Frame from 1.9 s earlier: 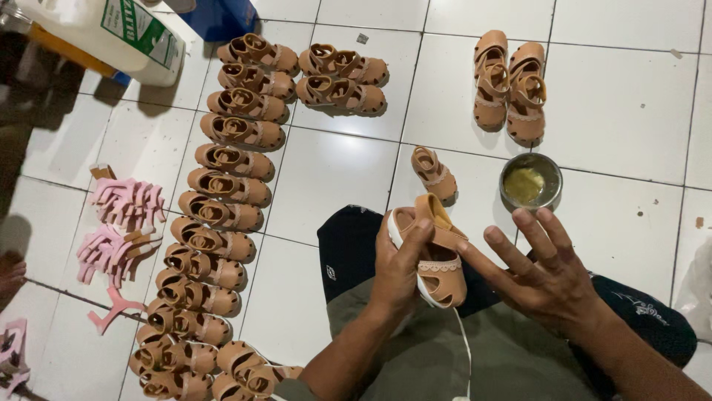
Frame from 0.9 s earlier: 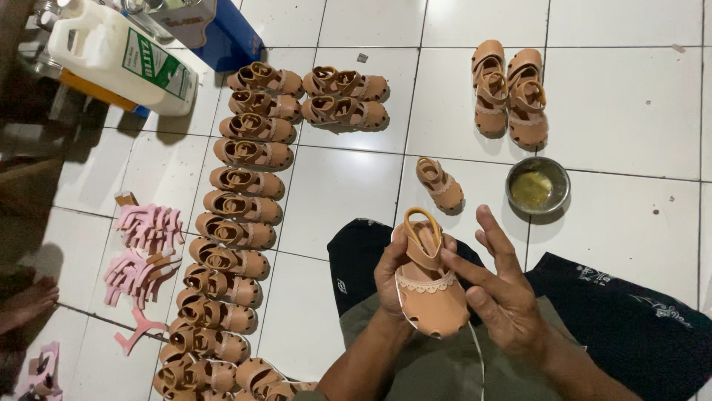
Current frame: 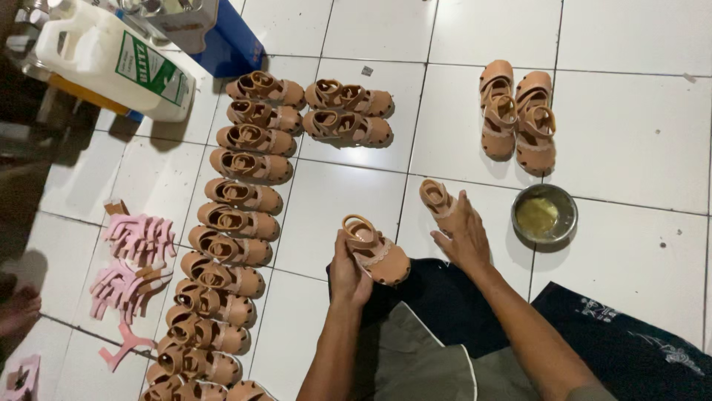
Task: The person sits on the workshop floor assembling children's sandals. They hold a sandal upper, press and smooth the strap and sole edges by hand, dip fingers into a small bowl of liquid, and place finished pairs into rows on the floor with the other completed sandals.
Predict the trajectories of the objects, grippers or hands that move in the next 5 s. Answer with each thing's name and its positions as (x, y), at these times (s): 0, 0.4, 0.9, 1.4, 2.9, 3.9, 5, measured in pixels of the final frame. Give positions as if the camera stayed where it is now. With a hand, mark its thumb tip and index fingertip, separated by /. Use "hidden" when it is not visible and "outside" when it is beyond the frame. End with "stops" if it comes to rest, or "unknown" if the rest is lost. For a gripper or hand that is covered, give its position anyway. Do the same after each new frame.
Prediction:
tan child's sandal: (375, 251) (401, 207) stops
tan child's sandal: (441, 205) (479, 214) (454, 316) (455, 347) (471, 382) (478, 329) (440, 297)
left hand: (337, 228)/(360, 221) (366, 178)/(369, 177) (412, 250)/(465, 285) (410, 262)/(474, 287) (448, 277)/(503, 322) (487, 325)/(472, 283) (416, 262)/(433, 260)
right hand: (425, 226)/(463, 174) (464, 239)/(522, 193) (454, 356)/(506, 299) (497, 365)/(549, 307) (516, 365)/(537, 313) (500, 300)/(504, 267) (525, 222)/(542, 208)

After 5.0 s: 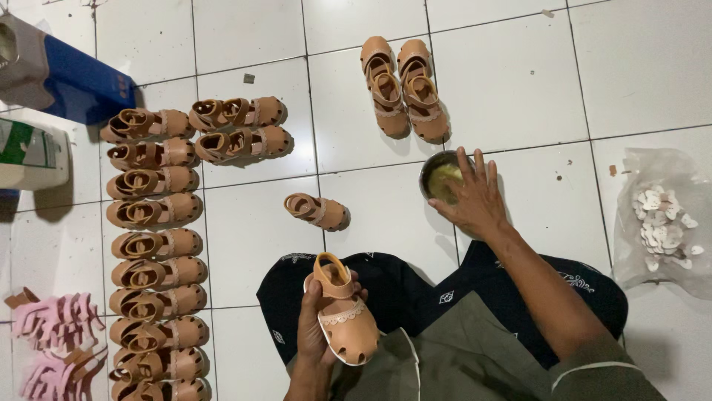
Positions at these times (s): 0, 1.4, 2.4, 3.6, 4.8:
tan child's sandal: (317, 212) (317, 212) (317, 212) (315, 215) (403, 246)
tan child's sandal: (340, 311) (339, 361) (324, 368) (321, 205) (321, 205)
left hand: (314, 279)/(337, 269) (302, 323)/(321, 289) (320, 331)/(311, 305) (300, 236)/(279, 215) (274, 306)/(289, 306)
right hand: (421, 200)/(438, 180) (414, 377)/(351, 334) (398, 344)/(371, 336) (367, 231)/(395, 177) (391, 299)/(416, 223)

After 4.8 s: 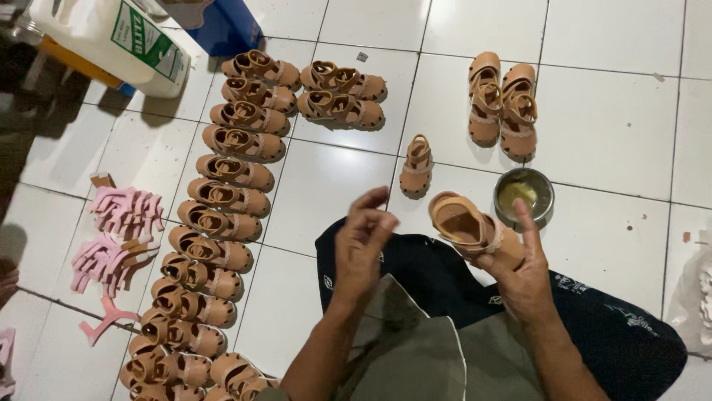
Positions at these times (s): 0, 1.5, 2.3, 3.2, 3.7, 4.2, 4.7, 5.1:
tan child's sandal: (476, 232) (463, 261) (425, 255) (370, 252) (372, 252) (380, 280) (387, 234) (350, 169)
tan child's sandal: (416, 167) (416, 167) (416, 167) (412, 146) (465, 217) (478, 262) (444, 247) (396, 175)
left hand: (387, 221)/(394, 229) (432, 218)/(457, 213) (402, 211)/(434, 210) (347, 230)/(377, 227) (335, 216)/(377, 224) (347, 232)/(391, 258) (328, 223)/(355, 226) (303, 155)/(335, 158)
right hand: (479, 256)/(514, 203) (495, 263)/(551, 212) (529, 208)/(552, 179) (400, 165)/(448, 125) (484, 231)/(495, 175) (496, 284)/(504, 201) (476, 237)/(482, 210) (407, 154)/(415, 132)

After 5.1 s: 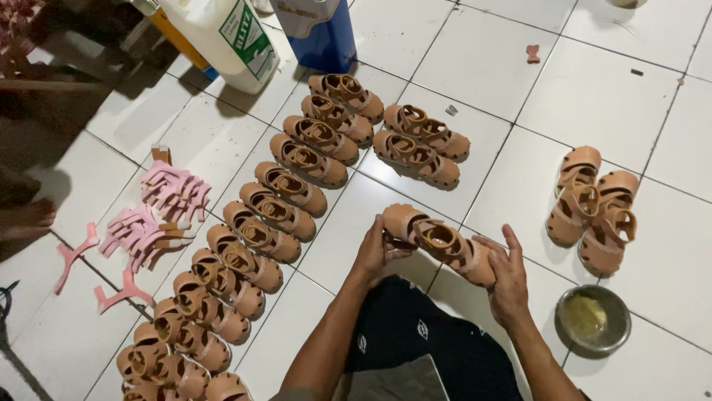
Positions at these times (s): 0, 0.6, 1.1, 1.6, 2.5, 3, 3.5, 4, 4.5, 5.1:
tan child's sandal: (415, 229) (401, 195) (390, 176) stops
tan child's sandal: (465, 255) (439, 219) (427, 197) stops
tan child's sandal: (570, 216) (570, 216) (570, 216) (573, 215) (531, 344) (511, 346) (514, 366) (523, 343) (509, 343) (508, 339)
tan child's sandal: (578, 170) (578, 170) (578, 170) (588, 169) (480, 273) (502, 308) stops
left hand: (379, 209)/(408, 219) (382, 181)/(385, 179) (409, 213)/(409, 218) (478, 280)/(475, 284) (483, 254)/(494, 262) (560, 362)/(548, 328) (573, 389)/(546, 366) (586, 396)/(545, 345) outside/(541, 351) (552, 370)/(541, 333)
right hand: (494, 248)/(504, 222) (457, 210)/(484, 207) (461, 239)/(493, 212) (583, 190)/(627, 152) (550, 356)/(586, 310) outside outside outside outside/(640, 382) outside/(663, 392)

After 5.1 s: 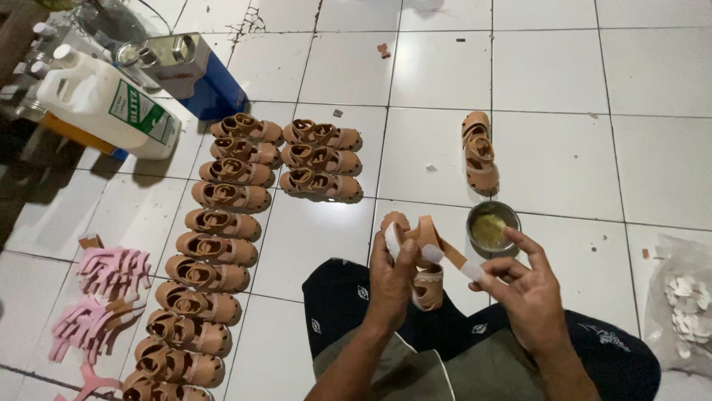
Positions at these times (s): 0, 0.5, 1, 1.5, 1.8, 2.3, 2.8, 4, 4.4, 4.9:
tan child's sandal: (423, 263) (438, 292) (445, 283) (443, 283) (437, 284) (444, 288) (441, 283) (417, 262) (414, 265) (406, 286)
left hand: (408, 244)/(408, 230) (422, 256)/(434, 248) (444, 274)/(438, 250) (450, 280)/(438, 250) (442, 275)/(434, 248) (409, 260)/(437, 251) (408, 264)/(432, 255) (389, 243)/(419, 231) (392, 257)/(411, 230) (377, 271)/(417, 254)
right hand: (486, 278)/(506, 238) (476, 313)/(505, 256) (481, 298)/(500, 244) (476, 295)/(496, 247) (470, 298)/(498, 246) (463, 304)/(499, 249) (448, 290)/(485, 253) (481, 244)/(479, 240) (425, 273)/(465, 226) (493, 310)/(438, 275)

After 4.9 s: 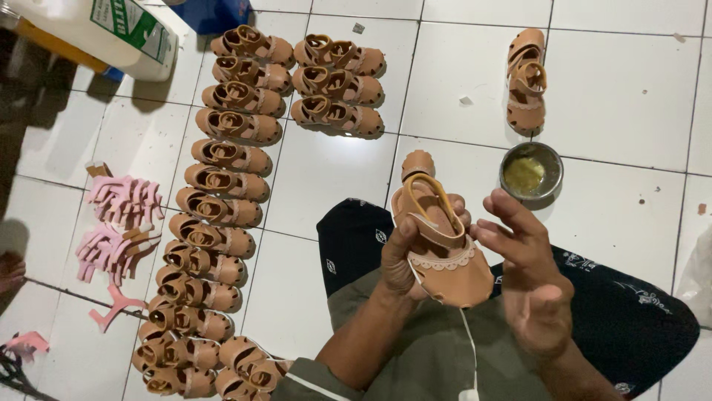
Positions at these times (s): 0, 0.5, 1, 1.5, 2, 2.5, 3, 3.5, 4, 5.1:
tan child's sandal: (441, 243) (449, 243) (443, 234) (445, 243) (450, 241) (472, 237) (440, 129) stops
tan child's sandal: (418, 168) (418, 168) (418, 168) (418, 168) (418, 168) (418, 168) (414, 171) (475, 223) (512, 257) (501, 254)
left hand: (406, 223)/(454, 205) (418, 223)/(442, 191) (433, 218)/(440, 188) (437, 221)/(436, 194) (433, 214)/(450, 199) (452, 216)/(438, 203) (426, 193)/(418, 180) (439, 236)/(444, 209) (475, 268)/(474, 243) (475, 257)/(482, 236)
right hand: (556, 283)/(482, 233) (555, 279)/(477, 232) (492, 304)/(478, 230) (492, 305)/(495, 236) (499, 300)/(487, 232) (476, 261)/(503, 220) (464, 190)/(505, 150) (511, 195)/(487, 181) (497, 279)/(578, 286) (485, 286)/(542, 277)

